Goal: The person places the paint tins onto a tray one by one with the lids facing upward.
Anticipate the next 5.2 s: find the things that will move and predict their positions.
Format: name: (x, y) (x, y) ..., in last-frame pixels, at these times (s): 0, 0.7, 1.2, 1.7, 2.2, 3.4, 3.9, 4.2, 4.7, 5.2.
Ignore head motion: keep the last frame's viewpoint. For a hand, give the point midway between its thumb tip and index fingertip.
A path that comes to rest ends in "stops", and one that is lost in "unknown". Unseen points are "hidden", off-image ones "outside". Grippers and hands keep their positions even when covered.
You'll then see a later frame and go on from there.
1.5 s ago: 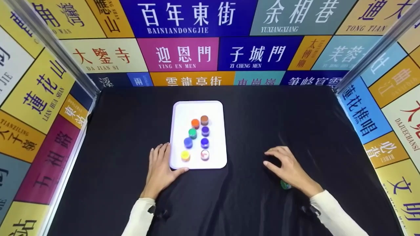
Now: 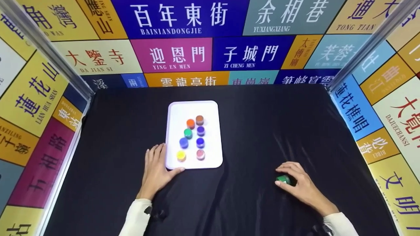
dark green paint tin: (283, 180) (283, 182) (280, 176) (271, 170) (262, 158) (225, 130) (214, 119) (210, 114) (206, 111) (201, 110)
right hand: (280, 174) (286, 179) (284, 174) (273, 166) (264, 155) (227, 128) (216, 116) (213, 112) (208, 110) (203, 109)

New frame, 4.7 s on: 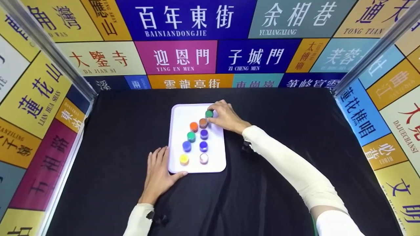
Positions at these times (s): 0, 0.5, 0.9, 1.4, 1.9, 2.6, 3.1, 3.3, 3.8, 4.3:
dark green paint tin: (209, 115) (204, 113) (201, 114) (199, 117) stops
right hand: (212, 114) (207, 112) (203, 112) (203, 113) (223, 112) (261, 126) (268, 135) (267, 137) stops

